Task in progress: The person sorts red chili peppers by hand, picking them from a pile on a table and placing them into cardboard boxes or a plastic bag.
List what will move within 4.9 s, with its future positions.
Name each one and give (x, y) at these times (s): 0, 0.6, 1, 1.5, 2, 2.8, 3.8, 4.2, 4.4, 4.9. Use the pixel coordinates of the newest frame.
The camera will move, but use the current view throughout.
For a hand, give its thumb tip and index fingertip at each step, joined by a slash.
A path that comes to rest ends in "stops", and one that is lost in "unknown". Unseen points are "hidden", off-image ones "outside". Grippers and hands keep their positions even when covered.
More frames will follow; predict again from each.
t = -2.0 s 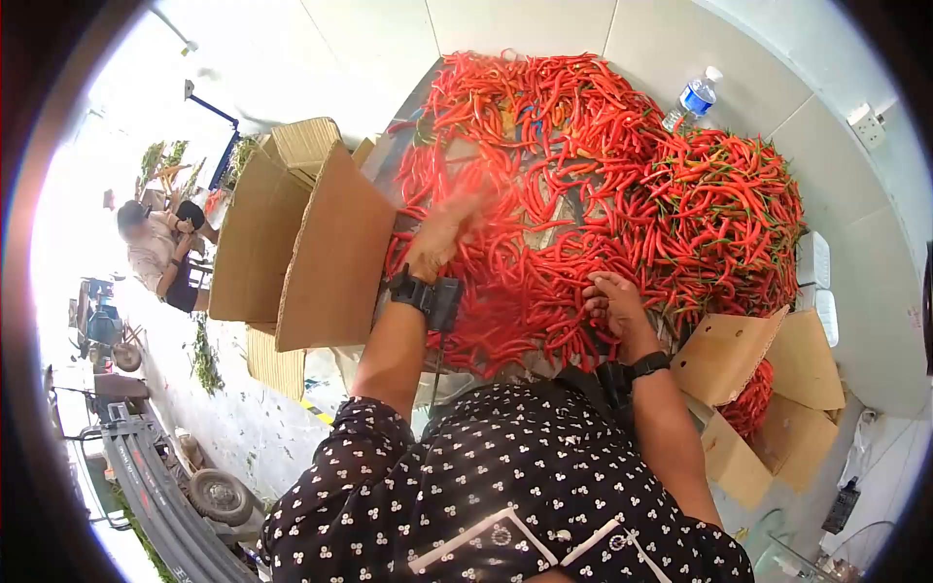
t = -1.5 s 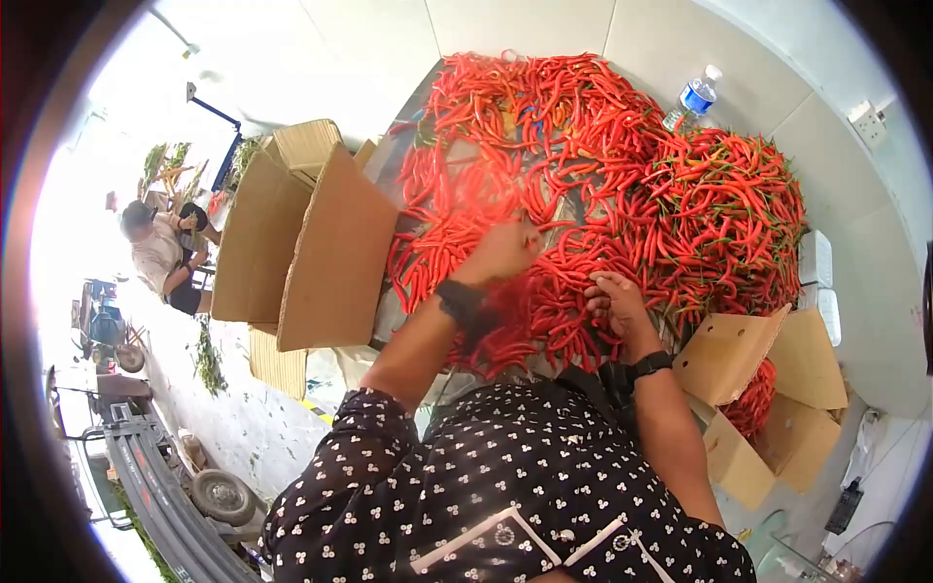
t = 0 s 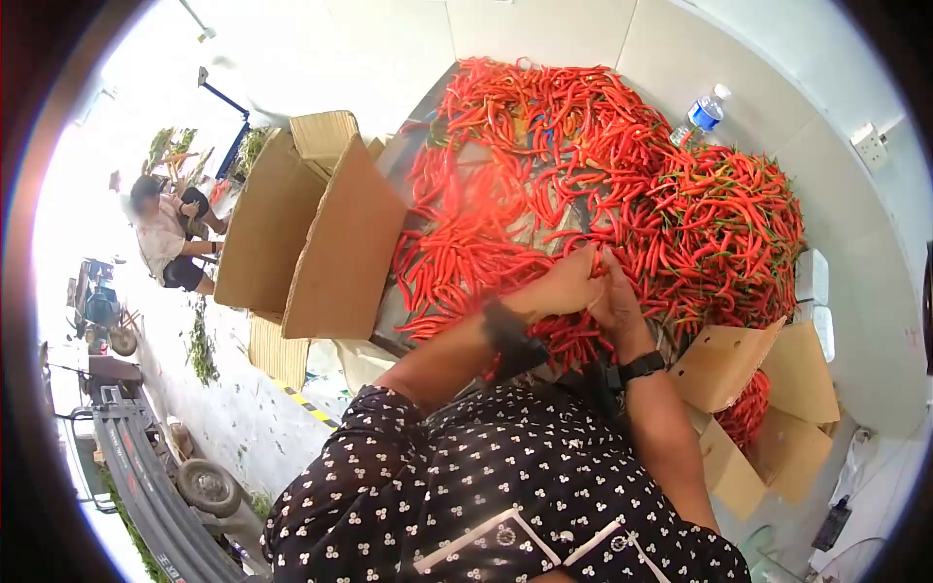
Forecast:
bunch of red chili peppers: (598, 271) (596, 289) (602, 298) stops
left hand: (602, 283)/(597, 262) (593, 268)/(617, 237) (529, 260)/(537, 250) (540, 245)/(531, 239) (499, 206)/(509, 205) (508, 244)/(515, 241) (523, 240)/(527, 241) (573, 245)/(560, 235) (567, 253)/(565, 248) (462, 227)/(466, 223)
right hand: (603, 251)/(577, 251) (615, 256)/(587, 251) (599, 273)/(597, 269) stops

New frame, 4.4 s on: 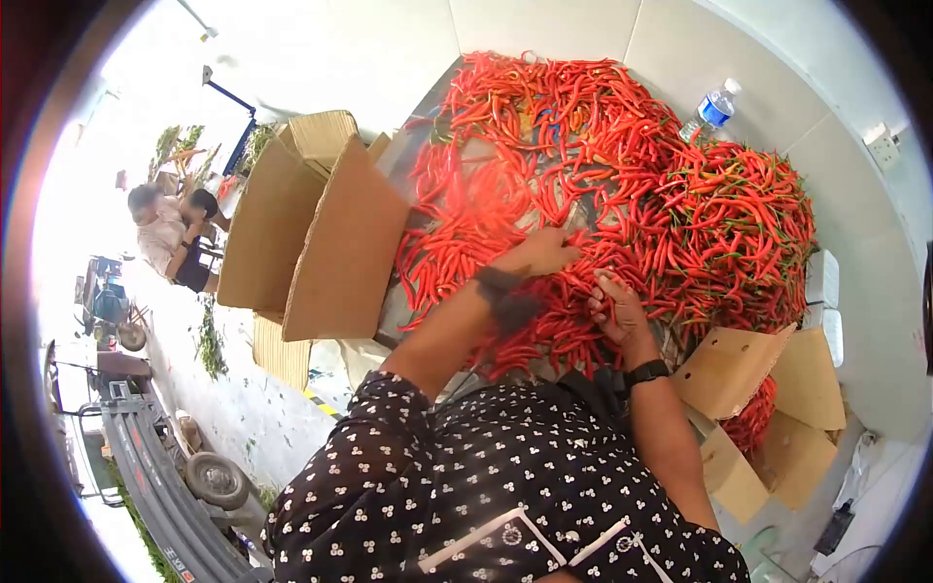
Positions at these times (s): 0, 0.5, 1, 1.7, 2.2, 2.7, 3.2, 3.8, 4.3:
bunch of red chili peppers: (606, 302) (606, 302) (607, 303) (608, 304) (597, 290) (598, 262) (586, 287) (583, 298) (585, 299)
left hand: (572, 252)/(570, 247) (465, 226)/(469, 222) (477, 217)/(475, 212) (477, 208)/(474, 194) (515, 222)/(524, 231) (594, 272)/(585, 251) (568, 283)/(572, 248) (439, 245)/(441, 235) (445, 289)/(457, 279)
right hand: (603, 277)/(599, 272) (601, 277)/(598, 272) (603, 278)/(600, 273) (604, 278)/(601, 273) (599, 267)/(593, 262) (610, 249)/(579, 246) (586, 259)/(578, 248) (577, 282)/(574, 274) (579, 281)/(572, 271)

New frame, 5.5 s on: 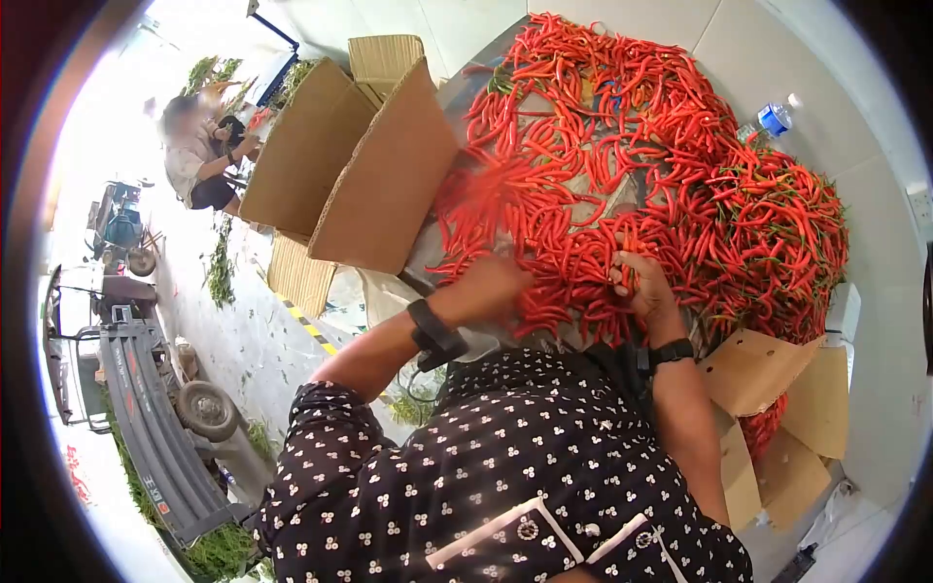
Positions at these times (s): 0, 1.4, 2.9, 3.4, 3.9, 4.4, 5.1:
bunch of red chili peppers: (627, 273) (622, 270) (631, 280) (629, 279) (630, 279) (630, 279) (636, 255)
left hand: (511, 300)/(520, 288) (613, 235)/(617, 233) (543, 179)/(545, 172) (552, 194)/(559, 185) (554, 218)/(564, 192) (540, 225)/(542, 223) (545, 157)/(541, 151)
right hand: (624, 253)/(617, 238) (626, 255)/(616, 248) (627, 257)/(622, 261) (625, 260)/(621, 253) (627, 255)/(621, 256) (623, 260)/(620, 257) (630, 235)/(629, 239)

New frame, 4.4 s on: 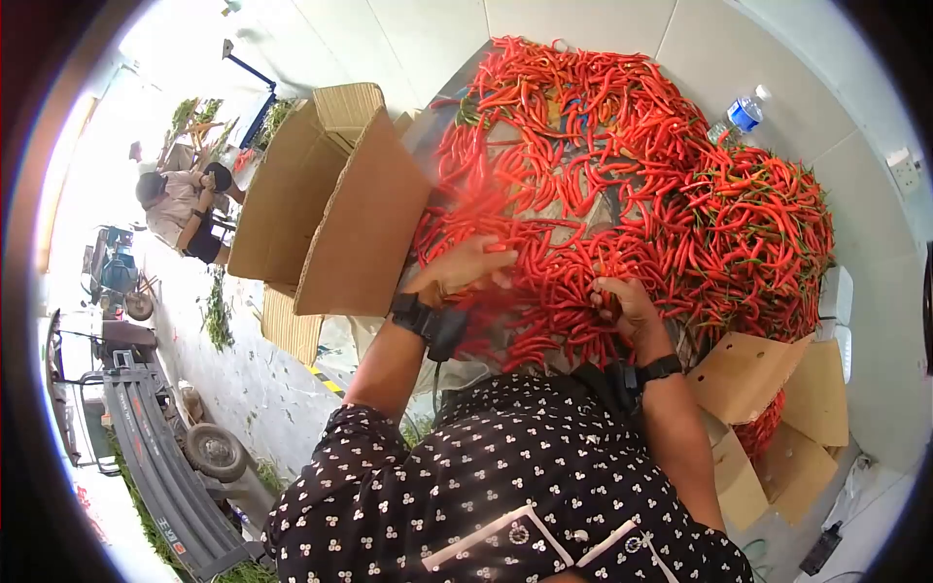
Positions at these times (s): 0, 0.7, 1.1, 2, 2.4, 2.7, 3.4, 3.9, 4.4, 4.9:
bunch of red chili peppers: (608, 300) (612, 276) (610, 276) (613, 275) (612, 272) (611, 276) stops
left hand: (512, 259)/(516, 256) (515, 187)/(511, 181) (518, 179)/(504, 170) (465, 150)/(455, 150) (487, 154)/(467, 140) (474, 153)/(478, 156) (473, 162)/(466, 164) (484, 173)/(481, 174) (517, 191)/(512, 190) (519, 191)/(511, 186)
right hand: (599, 282)/(597, 280) (604, 257)/(603, 261) (604, 255)/(604, 259) (606, 258)/(605, 258) (607, 254)/(605, 255) (605, 255)/(604, 256) (601, 262)/(600, 257) (603, 262)/(602, 263) stops

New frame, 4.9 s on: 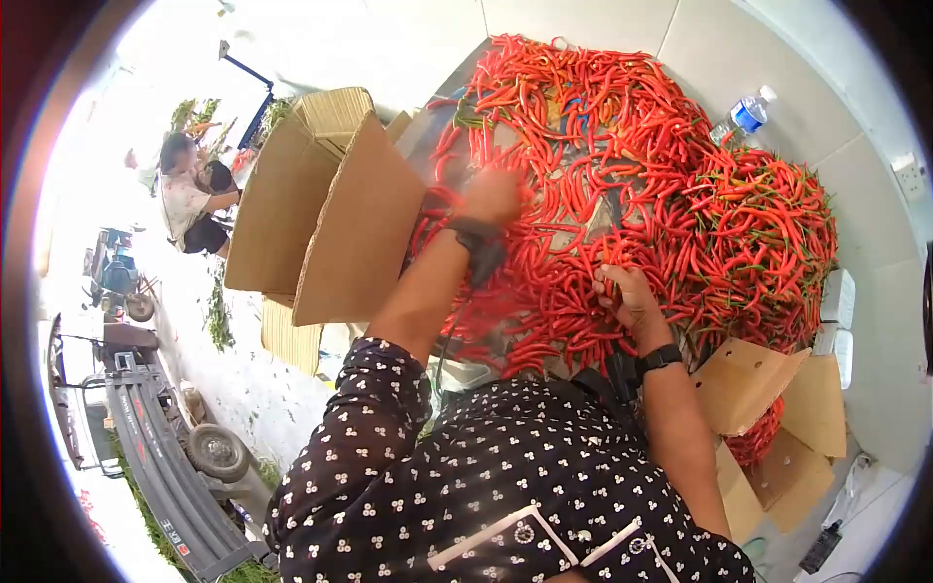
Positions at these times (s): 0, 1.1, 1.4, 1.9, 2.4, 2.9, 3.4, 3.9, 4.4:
bunch of red chili peppers: (611, 289) (484, 324) (395, 369) (383, 383) hidden hidden hidden hidden hidden
left hand: (518, 194)/(510, 189) (481, 308)/(485, 300) (390, 367)/(392, 357) (379, 384)/(382, 382) (375, 397)/(357, 382) (427, 364)/(423, 350) (467, 327)/(437, 282) (507, 278)/(504, 250) (508, 350)/(516, 339)
right hand: (604, 269)/(604, 270) (487, 305)/(483, 306) (396, 368)/(392, 360) (379, 386)/(380, 380) (374, 387)/(390, 345) (474, 329)/(471, 323) (532, 376)/(515, 364) (584, 291)/(573, 275) (583, 335)/(577, 330)

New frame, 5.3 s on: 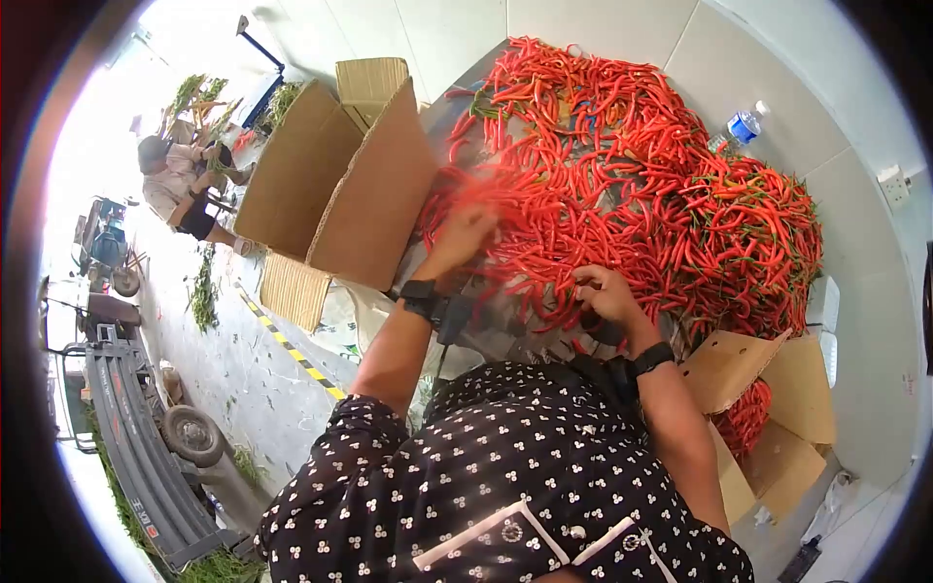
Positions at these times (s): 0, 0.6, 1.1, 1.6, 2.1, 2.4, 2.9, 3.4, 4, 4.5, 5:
left hand: (497, 224)/(500, 228) (524, 252)/(521, 244) (523, 246)/(523, 237) (534, 258)/(532, 250) (547, 253)/(554, 252) (583, 260)/(587, 253) (461, 251)/(459, 251) (459, 231)/(457, 216) (473, 226)/(463, 225) (471, 218)/(468, 225) (474, 204)/(471, 201)
right hand: (578, 290)/(572, 278) (575, 292)/(577, 277) (582, 264)/(577, 270) (586, 264)/(576, 265) (583, 264)/(573, 260) (567, 270)/(563, 260) (584, 266)/(580, 275) (582, 273)/(579, 281) stops

